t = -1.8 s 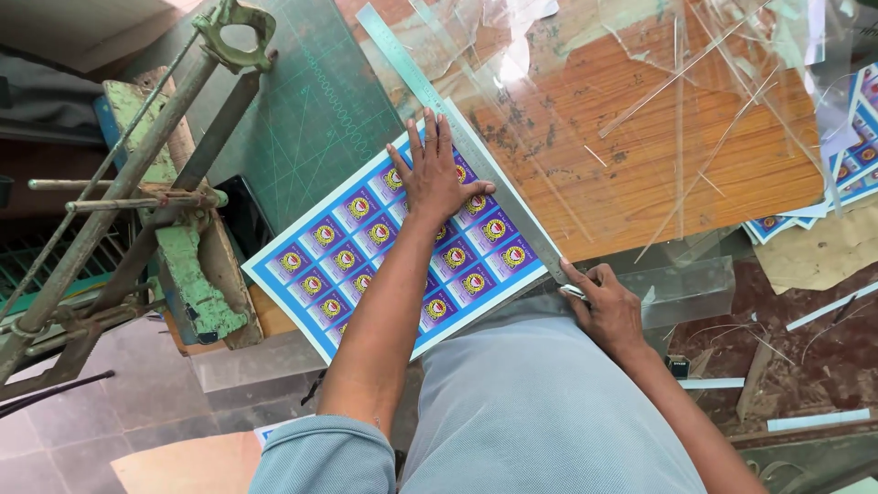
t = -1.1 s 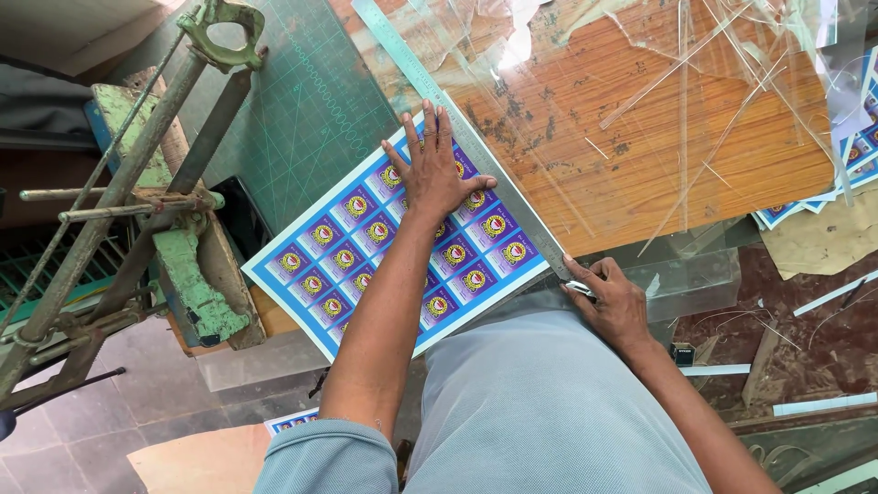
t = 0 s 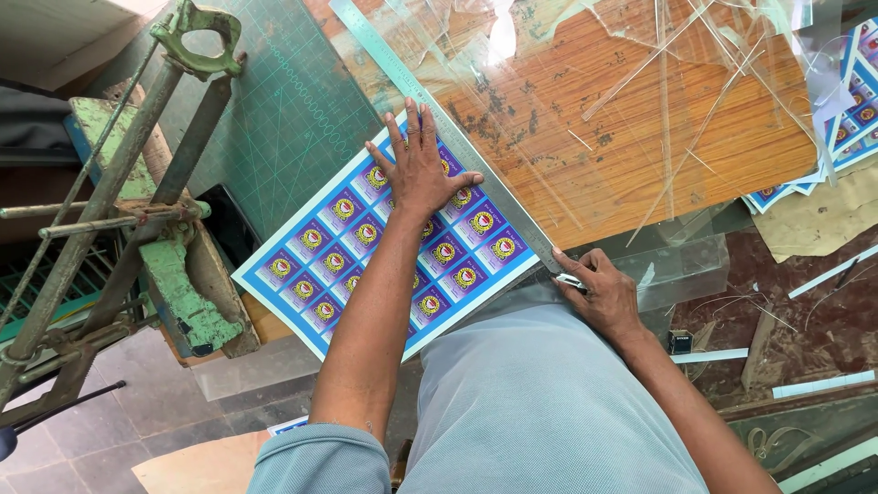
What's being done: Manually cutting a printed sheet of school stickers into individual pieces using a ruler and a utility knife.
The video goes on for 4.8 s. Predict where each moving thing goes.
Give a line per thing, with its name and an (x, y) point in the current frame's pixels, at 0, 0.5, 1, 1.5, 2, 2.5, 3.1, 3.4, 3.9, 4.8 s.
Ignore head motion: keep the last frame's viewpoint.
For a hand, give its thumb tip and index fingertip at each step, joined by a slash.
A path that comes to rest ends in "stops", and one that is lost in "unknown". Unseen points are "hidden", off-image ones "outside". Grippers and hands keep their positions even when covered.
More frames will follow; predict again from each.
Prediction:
blue printed sticker sheet: (388, 242) (389, 243) (384, 239) (369, 240) (360, 238) (354, 236) stops
long steel ruler: (454, 141) (452, 140) (432, 125) (387, 139) (322, 122) (289, 109) (281, 107) (287, 110) (300, 112) (359, 137)
white utility knife: (572, 283) (573, 283) (569, 274) (546, 217) (440, 112) (420, 102) hidden hidden hidden hidden
left hand: (486, 185)/(423, 107) (486, 184)/(423, 110) (484, 178)/(431, 119) (486, 190)/(419, 112) (481, 189)/(415, 110) (475, 184)/(413, 107) (472, 181)/(411, 106) (469, 175)/(411, 106) (470, 183)/(409, 106) (471, 177)/(408, 97)
right hand: (558, 288)/(554, 252) (559, 287)/(553, 252) (556, 280)/(549, 245) (541, 227)/(544, 197) (439, 118)/(430, 90) (425, 108)/(413, 81) (424, 113)/(414, 83) (434, 127)/(424, 97) (460, 161)/(448, 129) (533, 252)/(518, 222)

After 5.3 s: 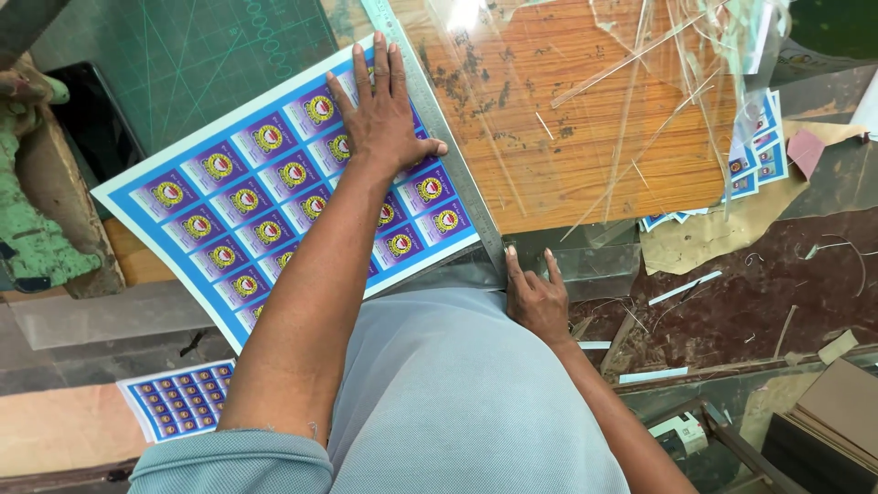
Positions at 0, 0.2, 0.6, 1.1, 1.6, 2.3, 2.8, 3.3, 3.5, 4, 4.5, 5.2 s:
blue printed sticker sheet: (302, 193) (297, 191) (301, 209) (313, 209) (284, 204) (199, 326) (161, 399) (154, 171) (256, 157) (285, 156) (288, 198) (291, 183)
long steel ruler: (428, 110) (431, 116) (416, 126) (386, 138) (408, 133) (416, 235) (416, 235) (416, 235) (416, 235) (382, 222) (388, 213) (357, 189)
white utility knife: hidden hidden (515, 260) (510, 261) (568, 218) (468, 159) (461, 110) (604, 157) (655, 174) (560, 196) stops
left hand: (445, 155)/(389, 44) (444, 154)/(388, 43) (345, 205)/(283, 172) (205, 262)/(133, 278) (151, 263)/(123, 272) outside outside (104, 373)/(94, 358) (228, 308)/(216, 291) (324, 297)/(328, 288) (349, 341)/(369, 349) (311, 274)/(247, 233)
right hand: (516, 280)/(510, 244) (517, 285)/(515, 247) (506, 272)/(516, 250) (492, 274)/(512, 266) (552, 224)/(564, 216) (445, 176)/(464, 152) (442, 112)/(445, 113) (727, 116)/(746, 97) (653, 178)/(670, 158) (546, 201)/(564, 184) (528, 205)/(547, 199) (531, 205)/(553, 198)

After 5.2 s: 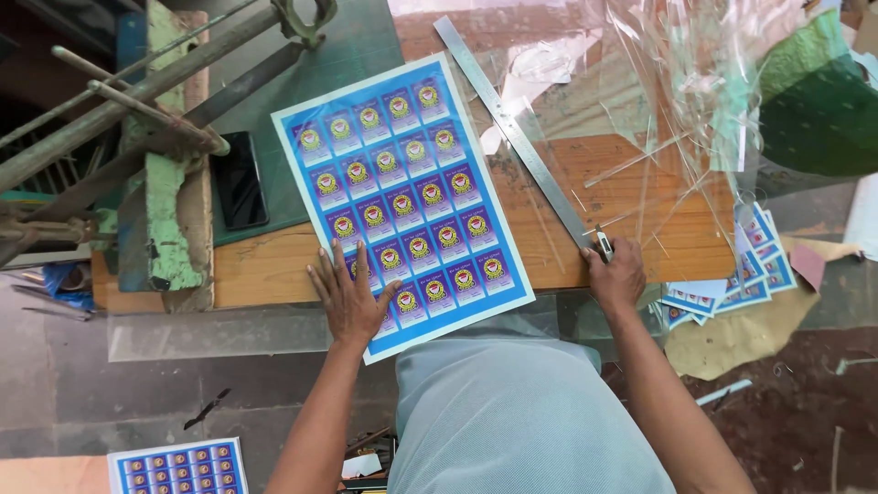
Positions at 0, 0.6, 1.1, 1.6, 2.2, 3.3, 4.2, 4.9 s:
blue printed sticker sheet: (403, 206) (398, 207) (400, 203) (406, 190) (405, 177) (410, 191) stops
long steel ruler: (516, 137) (455, 126) (467, 115) outside (448, 8) (490, 44) (486, 40) (479, 41)
white utility knife: (604, 246) (564, 225) (564, 218) (565, 221) (516, 221) (534, 291) (542, 294) (543, 301)
left hand: (400, 285)/(359, 244) (396, 283)/(355, 241) (420, 252)/(390, 209) (475, 171)/(455, 117) (477, 147)/(460, 104) (487, 150)/(457, 87) stops
right hand: (584, 250)/(603, 246) (548, 231)/(568, 217) (543, 222)/(555, 218) (543, 212)/(550, 214) (496, 223)/(511, 206) (519, 287)/(533, 268) (524, 295)/(537, 277) (521, 297)/(532, 281)

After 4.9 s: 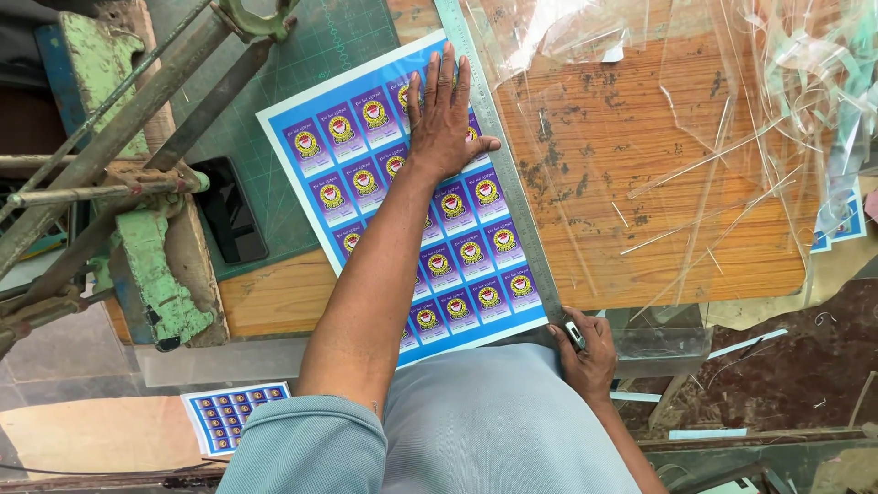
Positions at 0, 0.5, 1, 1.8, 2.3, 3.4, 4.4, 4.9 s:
blue printed sticker sheet: (412, 209) (412, 210) (411, 210) (411, 214) (407, 207) (398, 197) (412, 202) (408, 189)
long steel ruler: (494, 137) (494, 137) (493, 136) (493, 145) (492, 144) (481, 128) (499, 147) (509, 148)
white utility knife: (575, 335) (572, 335) (572, 335) (575, 327) (533, 119) hidden hidden hidden
left hand: (501, 151)/(464, 58) (501, 150)/(464, 57) (502, 150)/(465, 60) (500, 169)/(457, 55) (496, 166)/(455, 49) (486, 154)/(457, 43) (499, 156)/(457, 37) (505, 137)/(459, 45)
right hand: (550, 329)/(563, 309) (546, 329)/(561, 308) (544, 330)/(559, 310) (552, 320)/(565, 304) (519, 128)/(529, 93) (462, 47)/(452, 31) (526, 228)/(526, 194) (574, 348)/(571, 310)

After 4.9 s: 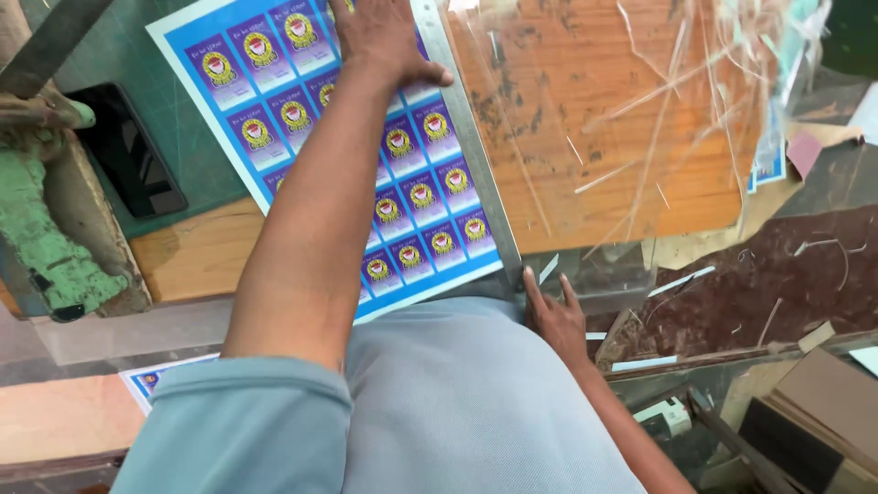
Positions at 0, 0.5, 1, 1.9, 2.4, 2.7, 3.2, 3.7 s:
blue printed sticker sheet: (350, 154) (366, 181) (411, 240) (84, 340) (474, 172) outside outside (799, 199)
left hand: (450, 86)/outside (334, 271)/(262, 277) (356, 325)/(357, 316) outside (398, 350)/(387, 317) (559, 329)/(553, 292) (548, 300)/(522, 263) (539, 310)/(515, 266)
right hand: (536, 313)/(530, 272) (508, 285)/(526, 246) (464, 306)/(466, 280) (496, 271)/(521, 219) (666, 381)/(648, 338) outside (841, 337)/(836, 336) (761, 273)/(773, 272)

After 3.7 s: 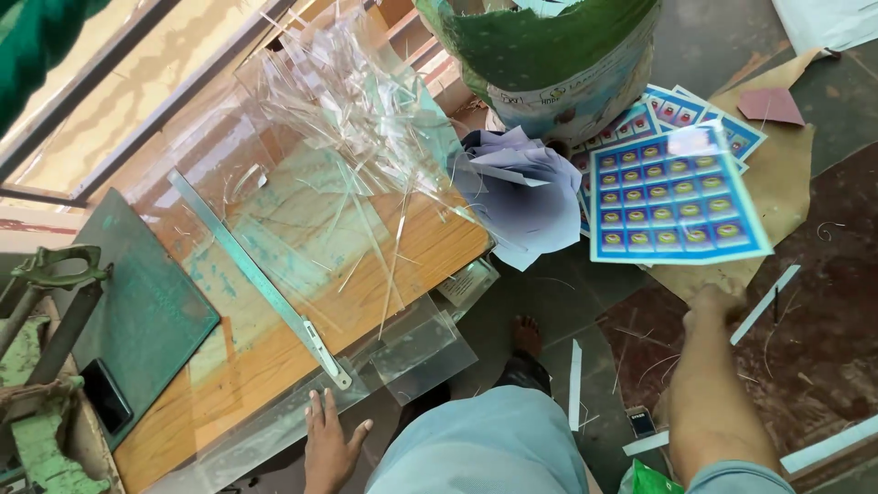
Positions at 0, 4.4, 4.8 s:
left hand: (369, 422)/(324, 390) outside outside
right hand: (704, 284)/(728, 275) (142, 447)/(151, 438) (156, 416)/(166, 401)

